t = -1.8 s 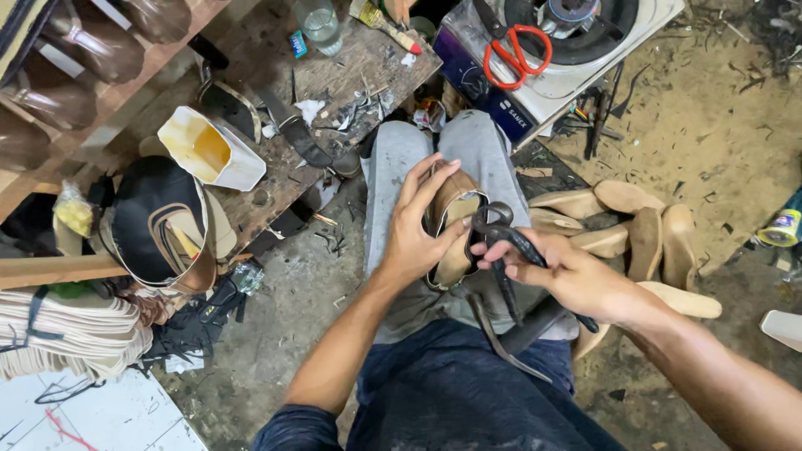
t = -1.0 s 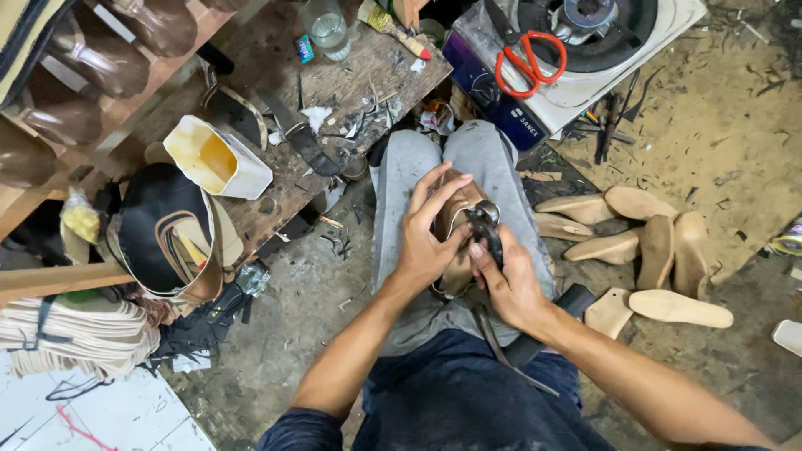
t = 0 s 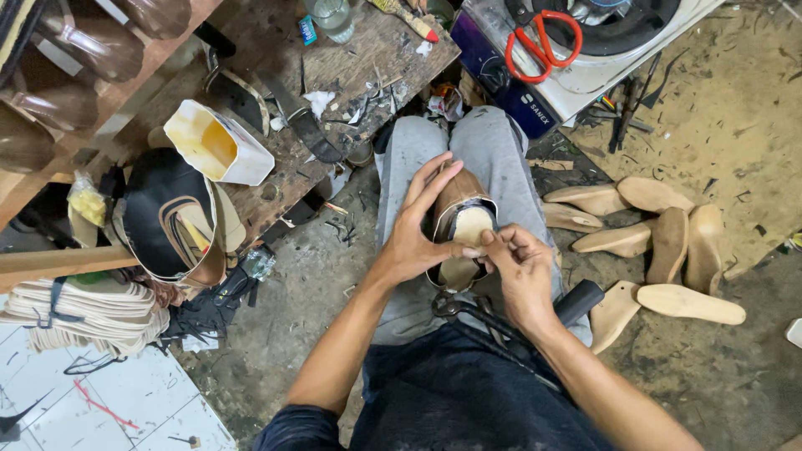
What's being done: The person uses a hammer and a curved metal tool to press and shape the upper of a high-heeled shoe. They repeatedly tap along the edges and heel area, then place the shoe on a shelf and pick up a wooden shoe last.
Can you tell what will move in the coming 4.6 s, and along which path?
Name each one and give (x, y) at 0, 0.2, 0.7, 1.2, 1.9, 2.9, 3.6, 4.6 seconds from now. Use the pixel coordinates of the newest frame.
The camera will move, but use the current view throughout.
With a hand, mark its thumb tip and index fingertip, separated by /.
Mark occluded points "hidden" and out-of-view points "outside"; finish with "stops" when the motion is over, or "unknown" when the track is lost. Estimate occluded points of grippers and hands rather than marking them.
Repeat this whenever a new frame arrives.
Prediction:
bronze shoe on a wooden last: (465, 227) (467, 228) (465, 226) (461, 189) (457, 214) (417, 196) (443, 150) (451, 154)
black metal pincers: (482, 330) (482, 330) (482, 330) (482, 330) (482, 330) (482, 330) (482, 330) (506, 211)
left hand: (479, 255)/(462, 165) (484, 248)/(469, 171) (472, 235)/(464, 173) (476, 213)/(453, 134) (477, 263)/(421, 165) (408, 242)/(339, 145) (400, 186)/(374, 159) (435, 176)/(442, 133)
right hand: (488, 235)/(487, 247) (487, 229)/(492, 242) (483, 219)/(518, 231) (486, 205)/(492, 169) (490, 243)/(500, 220) (476, 221)/(480, 152) (451, 270)/(456, 249) (495, 210)/(480, 206)

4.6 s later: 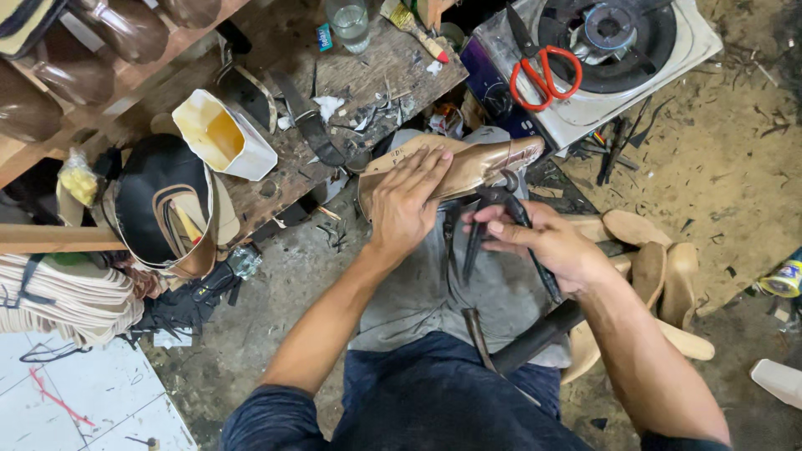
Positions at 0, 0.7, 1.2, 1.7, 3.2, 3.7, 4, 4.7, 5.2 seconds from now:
bronze shoe on a wooden last: (454, 170) (456, 165) (449, 168) (456, 173) (469, 154) (468, 156) (466, 153) (463, 156) (466, 160)
black metal pincers: (504, 228) (499, 217) (448, 238) (450, 242) (491, 195) (499, 186) (498, 183) (512, 184) (519, 180)
left hand: (435, 190)/(447, 149) (413, 204)/(424, 169) (405, 212)/(428, 176) (404, 217)/(432, 184) (457, 179)/(460, 126) (450, 184)/(456, 131) (466, 173)/(467, 119) (469, 174)/(474, 125) (476, 169)/(479, 127)
right hand: (491, 227)/(477, 222) (493, 207)/(484, 211) (447, 243)/(463, 233) (448, 256)/(466, 248) (504, 224)/(503, 209) (518, 209)/(517, 196) (522, 215)/(521, 199) (514, 212)/(514, 199) (518, 206)/(528, 197)

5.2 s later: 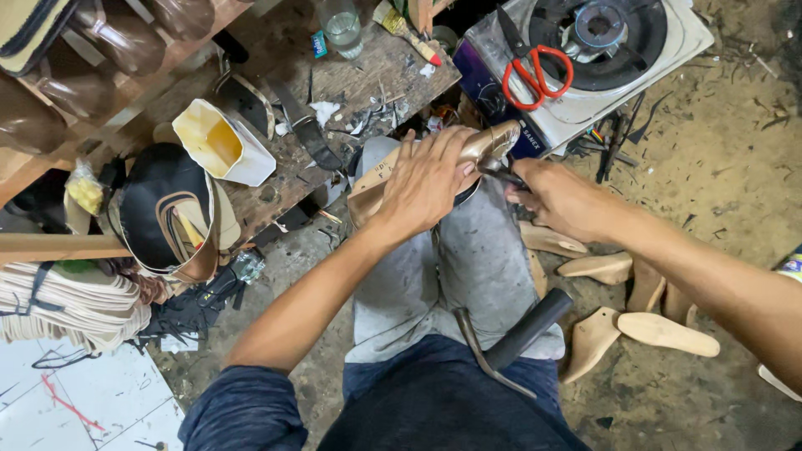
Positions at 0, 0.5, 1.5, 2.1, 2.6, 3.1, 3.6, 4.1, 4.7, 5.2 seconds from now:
bronze shoe on a wooden last: (457, 159) (454, 162) (456, 175) (461, 177) (450, 175) (451, 177) (452, 177) (449, 172) stops
black metal pincers: (511, 178) (508, 184) (466, 319) stops
cobbler's hammer with black handle: (518, 338) (518, 338) (592, 322) (637, 238) (519, 205) (528, 209) (581, 215) (496, 213) (493, 225) (447, 206)
left hand: (468, 168)/(469, 126) (475, 170)/(471, 140) (441, 206)/(460, 135) (448, 200)/(477, 143) (446, 200)/(474, 143) (440, 199)/(466, 147) (443, 200)/(465, 145) (420, 193)/(419, 130) (396, 193)/(392, 156) (399, 192)/(395, 155)
right hand: (511, 203)/(521, 194) (515, 199)/(522, 183) (601, 342)/(578, 300) (586, 238)/(585, 228) (494, 226)/(501, 219) (501, 219)/(511, 228) (556, 214)/(551, 212) (480, 226)/(492, 230) (465, 228)/(468, 232) (434, 232)/(444, 222)

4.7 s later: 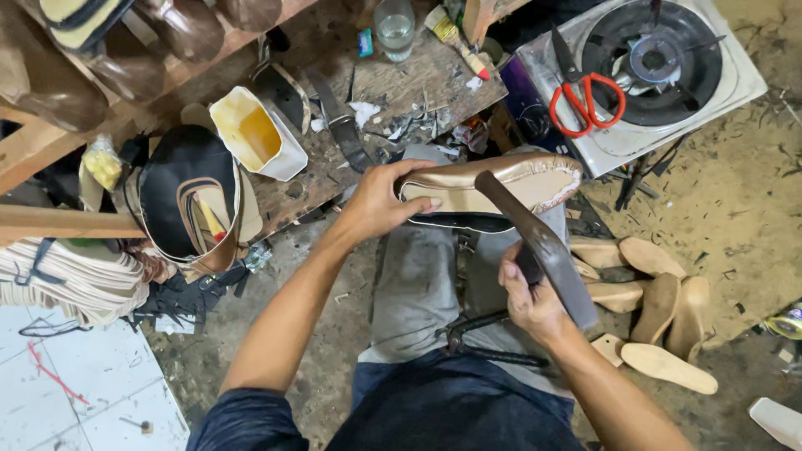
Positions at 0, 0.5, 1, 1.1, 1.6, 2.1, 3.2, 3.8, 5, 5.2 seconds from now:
bronze shoe on a wooden last: (486, 190) (488, 189) (487, 188) (488, 189) (484, 193) (479, 196) (479, 196) (474, 229) (500, 188) (502, 193)
black metal pincers: (485, 340) (485, 340) (485, 340) (485, 340) (485, 340) (485, 340) (485, 340) (485, 340) (498, 252) (498, 254)
cobbler's hammer with black handle: (536, 254) (488, 228) (492, 235) (505, 246) (540, 252) (588, 223) (652, 233) (544, 389) (549, 379) (549, 379)
left hand: (432, 206)/(431, 166) (435, 205)/(435, 166) (431, 204)/(433, 163) (429, 206)/(431, 166) (430, 209)/(431, 170) (427, 212)/(427, 171) (425, 210)/(426, 170) (412, 257)/(431, 220) (462, 216)/(469, 189) (457, 231)/(475, 204)
right hand: (503, 252)/(505, 255) (468, 251)/(479, 241) (478, 252)/(489, 249) (489, 255)/(498, 250) (515, 258)/(527, 253) (556, 236)/(555, 235) (611, 236)/(582, 252) (564, 363)/(571, 355) (486, 276)/(486, 266) (489, 277)/(488, 258)

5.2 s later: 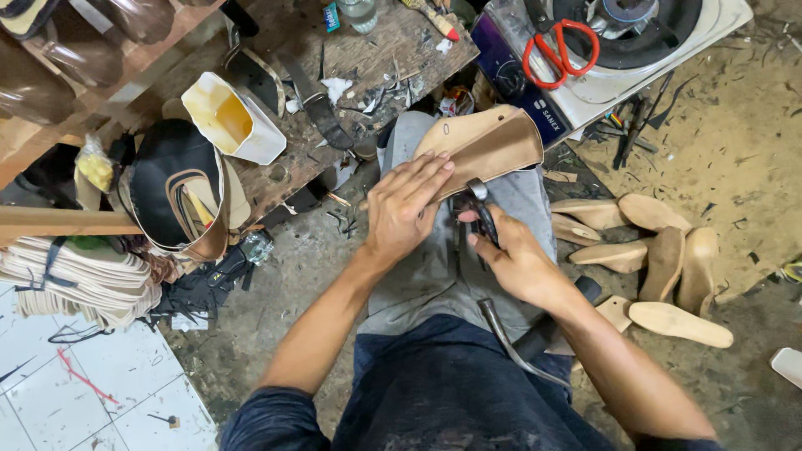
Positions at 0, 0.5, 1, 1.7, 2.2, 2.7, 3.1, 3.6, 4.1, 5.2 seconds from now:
bronze shoe on a wooden last: (476, 150) (471, 140) (471, 136) (481, 134) (482, 132) (475, 139) (478, 153) (468, 151) stops
black metal pincers: (481, 215) (469, 194) (491, 183) (517, 160) (516, 157) (486, 224) (471, 237) (456, 216) stops
left hand: (436, 195)/(448, 164) (432, 167)/(441, 141) (460, 155)/(458, 117) (484, 149)/(495, 99) (495, 135)/(508, 96) (496, 149)/(502, 98) (428, 216)/(438, 162) (426, 214)/(435, 157) (416, 212)/(428, 154) (418, 205)/(427, 158)
right hand: (473, 239)/(471, 220) (460, 208)/(474, 204) (505, 227)/(507, 193) (533, 207)/(531, 177) (541, 187)/(541, 168) (479, 246)/(484, 240) (459, 249)/(443, 238) (461, 233)/(471, 221) (446, 238)/(460, 227) (478, 233)/(478, 221)

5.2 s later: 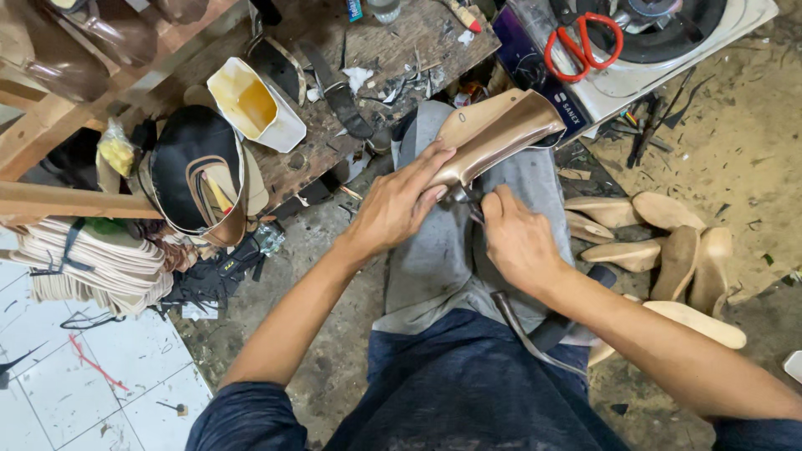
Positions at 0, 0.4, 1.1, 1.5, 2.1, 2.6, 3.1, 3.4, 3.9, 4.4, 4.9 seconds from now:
bronze shoe on a wooden last: (491, 138) (490, 138) (491, 135) (491, 136) (488, 136) (488, 155) (509, 157) (505, 157) (497, 166) stops
black metal pincers: (471, 207) (474, 202) (477, 198) (483, 196) (486, 294) (512, 300) stops
cobbler's hammer with black handle: (550, 330) (550, 330) (550, 330) (550, 330) (550, 330) (580, 345) (523, 227) (489, 238) (576, 229) (627, 208) (502, 244)
left hand: (439, 194)/(450, 146) (446, 183)/(452, 140) (448, 182)/(450, 138) (459, 172)/(459, 129) (466, 167)/(449, 128) (446, 205)/(446, 149) (463, 204)/(466, 163) (453, 207)/(459, 164) (451, 209)/(454, 168) stops
right hand: (496, 225)/(496, 213) (494, 224)/(495, 212) (496, 220)/(494, 204) (477, 215)/(491, 207) (526, 325)/(509, 285) (626, 362)/(594, 336) (535, 248)/(535, 231) (509, 256)/(507, 235) (533, 226)/(542, 223) (576, 203)/(582, 199) (499, 251)/(513, 229)

